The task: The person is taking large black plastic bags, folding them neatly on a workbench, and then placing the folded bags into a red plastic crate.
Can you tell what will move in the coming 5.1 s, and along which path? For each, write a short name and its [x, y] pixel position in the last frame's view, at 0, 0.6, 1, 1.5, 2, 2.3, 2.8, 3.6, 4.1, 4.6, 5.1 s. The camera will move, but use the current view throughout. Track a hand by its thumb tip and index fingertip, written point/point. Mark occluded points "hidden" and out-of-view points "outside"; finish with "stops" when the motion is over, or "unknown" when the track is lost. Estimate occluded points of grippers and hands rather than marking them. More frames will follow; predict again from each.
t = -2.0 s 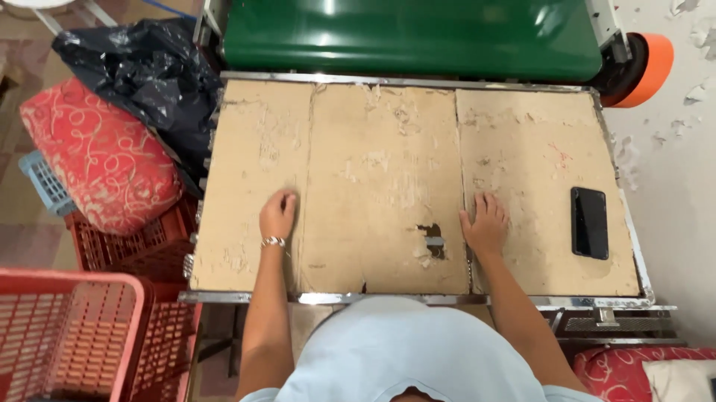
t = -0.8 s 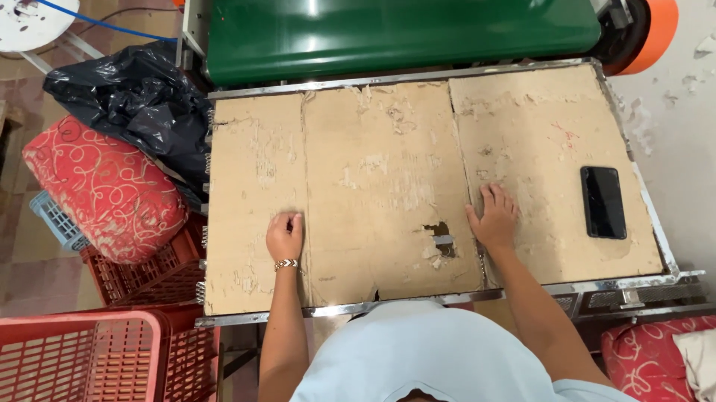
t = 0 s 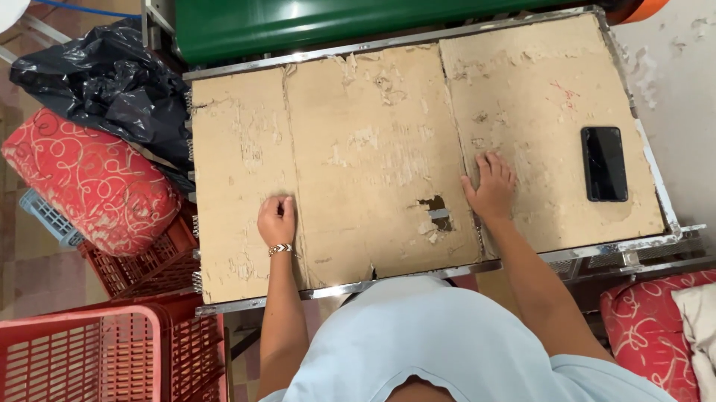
large black plastic bags: hidden hidden hidden hidden hidden hidden hidden hidden outside [316, 33] [335, 150]
left hand: [290, 197]/[287, 203] [290, 198]/[288, 203] [290, 198]/[287, 203] [290, 197]/[287, 202] [290, 197]/[287, 203] [290, 197]/[287, 202] [290, 197]/[288, 202] [309, 161]/[308, 162] [323, 60]/[323, 65] [312, 70]/[320, 77] [288, 220]/[308, 205]
right hand: [463, 175]/[478, 156] [463, 176]/[478, 156] [464, 176]/[479, 156] [464, 176]/[478, 156] [464, 175]/[478, 156] [464, 176]/[478, 156] [464, 176]/[478, 156] [464, 177]/[478, 157] [460, 175]/[475, 154] [461, 175]/[477, 156] [495, 177]/[486, 163]

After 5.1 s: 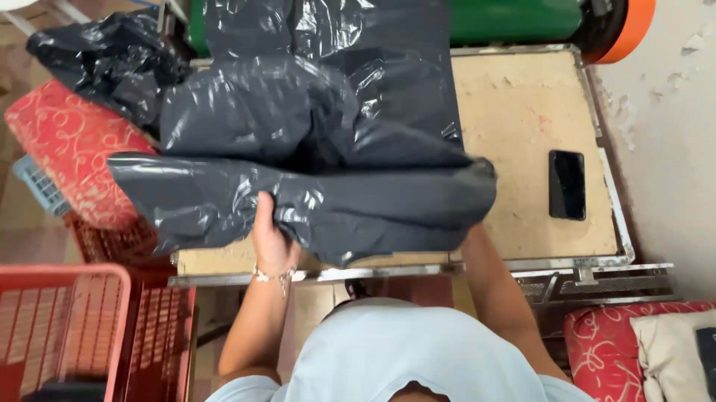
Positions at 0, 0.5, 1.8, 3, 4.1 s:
large black plastic bags: [319, 140] [339, 215] [342, 198] [325, 177] [328, 167]
left hand: [265, 194]/[286, 184] [320, 335]/[327, 338] [228, 308]/[229, 314] [218, 235]/[199, 230] outside
right hand: [467, 185]/[462, 173] [457, 273]/[448, 265] [453, 272]/[467, 274] [422, 164]/[433, 158] [372, 154]/[371, 154]

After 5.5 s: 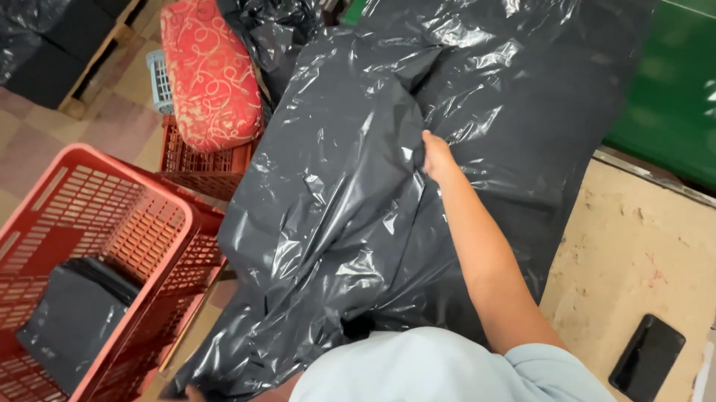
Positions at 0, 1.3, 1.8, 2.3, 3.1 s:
large black plastic bags: [408, 184] [453, 141] [448, 140] [442, 146] [401, 218]
left hand: [185, 375]/[162, 380] [465, 78]/[459, 48] [454, 42]/[437, 18] [425, 110]/[411, 76] [317, 252]/[308, 225]
right hand: [421, 128]/[415, 132] [621, 89]/[649, 75] [616, 74]/[645, 65] [509, 206]/[506, 197] [440, 305]/[443, 293]

